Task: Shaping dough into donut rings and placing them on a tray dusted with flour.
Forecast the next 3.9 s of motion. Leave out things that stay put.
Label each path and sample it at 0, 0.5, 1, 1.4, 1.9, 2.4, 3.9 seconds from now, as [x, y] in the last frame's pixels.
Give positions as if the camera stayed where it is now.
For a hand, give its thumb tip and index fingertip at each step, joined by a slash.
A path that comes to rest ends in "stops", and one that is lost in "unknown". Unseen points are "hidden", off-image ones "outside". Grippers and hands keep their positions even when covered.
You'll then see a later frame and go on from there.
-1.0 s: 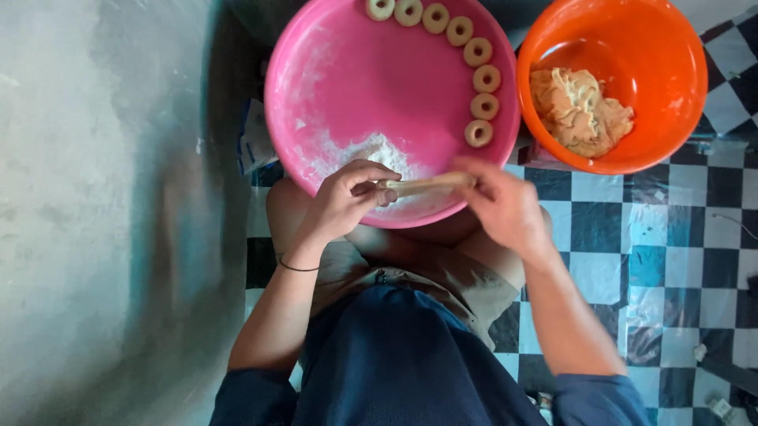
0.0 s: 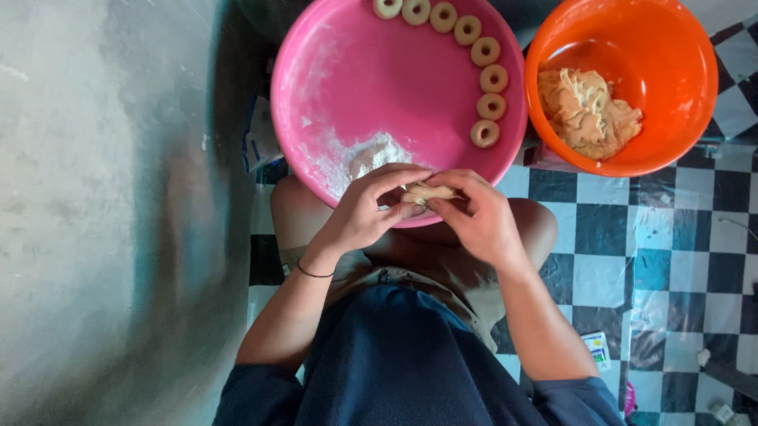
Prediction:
small piece of pale dough: [429, 193] [423, 193] [435, 205] [477, 190] [439, 182] [433, 196] [438, 190]
left hand: [423, 205]/[428, 166] [425, 203]/[426, 164] [430, 215]/[443, 184] [429, 220]/[441, 165] [394, 180]/[392, 159] [421, 194]/[427, 160] [435, 206]/[434, 175]
right hand: [430, 203]/[433, 180] [433, 198]/[430, 177] [463, 202]/[465, 193] [489, 197]/[489, 184] [470, 205]/[476, 188] [452, 181]/[460, 170] [443, 203]/[450, 180]

